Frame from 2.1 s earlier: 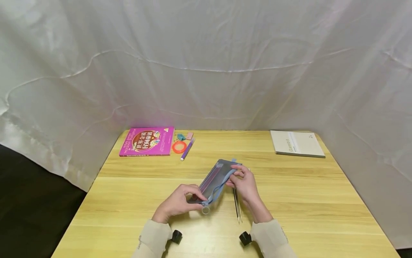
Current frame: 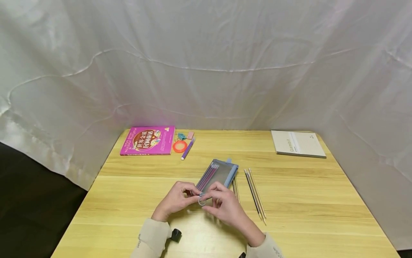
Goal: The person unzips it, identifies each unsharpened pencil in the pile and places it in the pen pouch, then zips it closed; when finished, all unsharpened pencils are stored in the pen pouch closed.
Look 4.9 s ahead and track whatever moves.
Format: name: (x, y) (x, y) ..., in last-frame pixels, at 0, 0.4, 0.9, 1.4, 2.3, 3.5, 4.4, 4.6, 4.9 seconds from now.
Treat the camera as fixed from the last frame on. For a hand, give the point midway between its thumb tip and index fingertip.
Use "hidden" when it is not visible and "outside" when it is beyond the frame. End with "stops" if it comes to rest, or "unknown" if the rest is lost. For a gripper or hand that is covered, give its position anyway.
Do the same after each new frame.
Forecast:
blue-gray mesh pen pouch: (219, 178) (218, 177) (218, 178) (217, 178) (215, 179) (209, 179) (207, 178) (207, 177) (203, 179)
left hand: (203, 197) (203, 198) (204, 198) (204, 198) (202, 197) (194, 194) (194, 189) (192, 190) (184, 188)
right hand: (202, 205) (203, 205) (206, 198) (210, 193) (213, 193) (221, 186) (218, 185) (218, 186) (224, 183)

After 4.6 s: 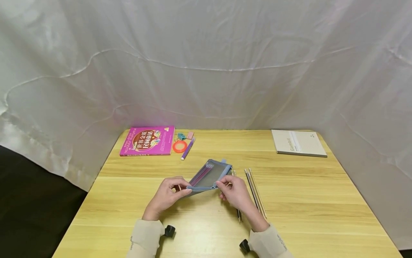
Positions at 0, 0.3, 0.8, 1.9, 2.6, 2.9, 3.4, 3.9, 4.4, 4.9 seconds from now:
blue-gray mesh pen pouch: (207, 178) (203, 179) (202, 181) (202, 183) (201, 183) (199, 184) (198, 187) (197, 187) stops
left hand: (192, 190) (184, 189) (180, 188) (177, 188) (172, 185) (171, 185) (168, 190) (167, 192) stops
right hand: (218, 186) (224, 183) (237, 175) (235, 178) (233, 182) (232, 185) (231, 190) (230, 193) (228, 195) (226, 195)

